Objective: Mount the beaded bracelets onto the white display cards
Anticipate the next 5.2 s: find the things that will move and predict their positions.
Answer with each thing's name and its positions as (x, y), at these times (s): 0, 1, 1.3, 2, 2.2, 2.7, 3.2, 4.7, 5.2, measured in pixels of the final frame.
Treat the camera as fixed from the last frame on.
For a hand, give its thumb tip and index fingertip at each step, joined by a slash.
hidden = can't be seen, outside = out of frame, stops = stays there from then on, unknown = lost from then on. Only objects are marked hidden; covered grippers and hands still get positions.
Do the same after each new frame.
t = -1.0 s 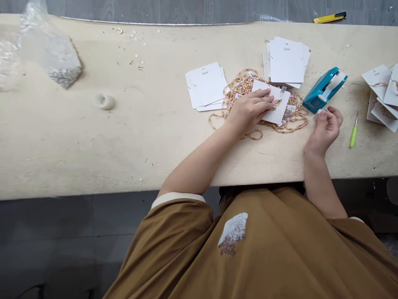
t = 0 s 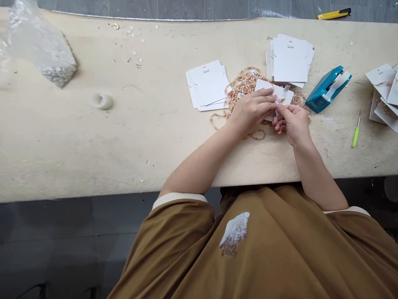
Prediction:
right hand: (275, 102)/(276, 114) (275, 105)/(276, 113) (275, 107)/(275, 114) (281, 112)/(278, 110) (279, 110)/(280, 106) (276, 112)/(289, 102) (278, 112)/(286, 101) (279, 107)/(277, 96) (278, 104)/(277, 105)

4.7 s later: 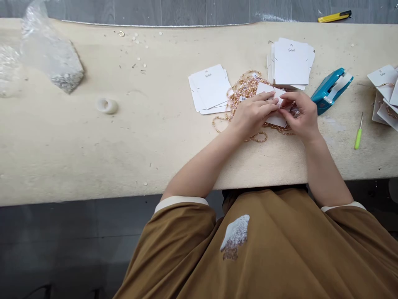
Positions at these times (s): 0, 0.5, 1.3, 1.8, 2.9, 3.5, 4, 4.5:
white display card with mounted bracelet: (274, 105) (274, 105) (275, 105) (275, 105) (274, 104) (277, 104) (273, 91) (266, 96)
left hand: (274, 111)/(278, 108) (274, 111)/(275, 112) (273, 110)/(276, 109) (273, 111)/(274, 112) (267, 113)/(275, 111) (272, 110)/(274, 106) (251, 101)/(243, 65) (261, 103)/(250, 66)
right hand: (281, 109)/(279, 98) (279, 106)/(279, 107) (280, 104)/(279, 107) (279, 105)/(283, 103) (273, 108)/(273, 105) (295, 97)/(292, 90) (300, 96)/(300, 100) (293, 105)/(289, 99)

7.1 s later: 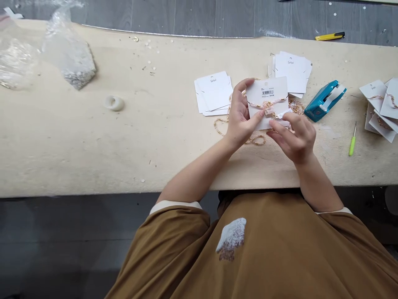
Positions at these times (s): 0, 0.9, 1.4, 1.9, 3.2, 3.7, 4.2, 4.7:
white display card with mounted bracelet: (268, 103) (279, 99) outside outside stops
white display card: (213, 91) (213, 91) (213, 91) (214, 85) (189, 65) (237, 113) (241, 110) (222, 103)
pink and gold beaded bracelet: hidden hidden hidden hidden hidden (361, 120) (265, 113) (264, 103)
left hand: (266, 116)/(254, 75) (264, 106)/(264, 97) (256, 105)/(243, 72) (228, 89)/(204, 61) (176, 50)/(120, 29) (234, 95)/(198, 37) (243, 96)/(244, 92) (223, 94)/(224, 87)
right hand: (272, 128)/(274, 123) (283, 114)/(284, 110) outside (333, 119)/(328, 113) unknown

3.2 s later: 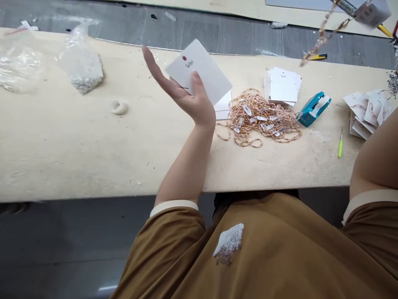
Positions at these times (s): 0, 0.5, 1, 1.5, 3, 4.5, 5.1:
white display card: (199, 75) (240, 102) (243, 107) (225, 106) (281, 134) (275, 122) (285, 132)
pink and gold beaded bracelet: hidden (332, 113) (262, 116) (261, 109) (293, 117) (274, 129) (277, 129)
left hand: (188, 64)/(142, 46) (236, 99)/(211, 55) (243, 100)/(244, 98) (225, 101)/(225, 95) (277, 145)/(275, 123) (268, 126)/(263, 122) (274, 135)/(274, 126)

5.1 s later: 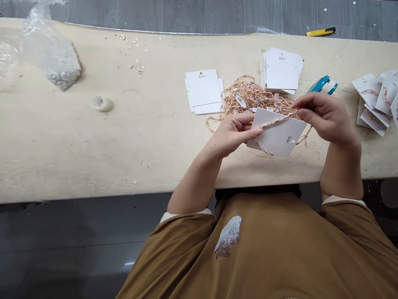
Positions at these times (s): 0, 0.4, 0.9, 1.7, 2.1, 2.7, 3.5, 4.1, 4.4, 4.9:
white display card: (277, 133) (277, 135) (280, 136) (281, 140) (281, 132) (250, 88) (254, 92) (268, 105) (270, 106) (273, 105)
pink and gold beaded bracelet: (274, 124) (273, 126) (274, 128) (274, 130) (265, 125) (235, 99) (245, 112) (256, 118) (258, 120) (259, 120)
left hand: (269, 131)/(271, 120) (269, 132)/(271, 125) (268, 133)/(270, 126) (270, 136)/(272, 131) (268, 129)/(268, 122) (242, 102)/(237, 101) (247, 101)/(241, 97) (253, 113)/(252, 111) (255, 115)/(257, 113) (256, 116)/(258, 113)
right hand: (296, 113)/(291, 111) (293, 118)/(290, 116) (293, 120)/(290, 120) (294, 122)/(290, 123) (286, 116)/(285, 112) (249, 151)/(240, 137) (271, 118)/(272, 119) (279, 122)/(278, 127) (280, 123)/(280, 128) (278, 124)/(274, 129)

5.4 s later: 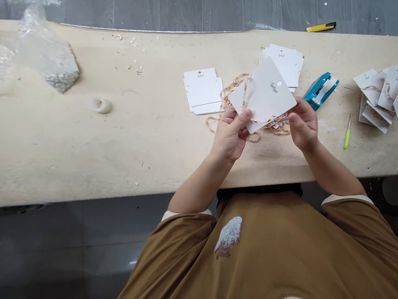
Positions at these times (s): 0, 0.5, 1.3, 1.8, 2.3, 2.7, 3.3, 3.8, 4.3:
white display card: (262, 95) (265, 96) (270, 97) (258, 91) (259, 95) (261, 97) (271, 102) (269, 92) (269, 96)
pink and gold beaded bracelet: (252, 117) (256, 121) (262, 123) (253, 115) (254, 115) (256, 117) (262, 124) (261, 121) (261, 120)
left hand: (254, 106)/(247, 102) (256, 104)/(252, 105) (260, 109)/(255, 115) (261, 111)/(246, 109) (264, 113)/(247, 110) (266, 116)/(253, 108) (273, 122)/(264, 119) (269, 119)/(253, 102) (270, 118)/(258, 112)
right hand: (285, 119)/(276, 102) (289, 103)/(284, 98) (291, 99)/(286, 96) (280, 114)/(282, 113) (283, 108)/(283, 110) (280, 108)/(281, 110) (285, 115)/(281, 116) (295, 106)/(281, 101) (280, 110)/(282, 109)

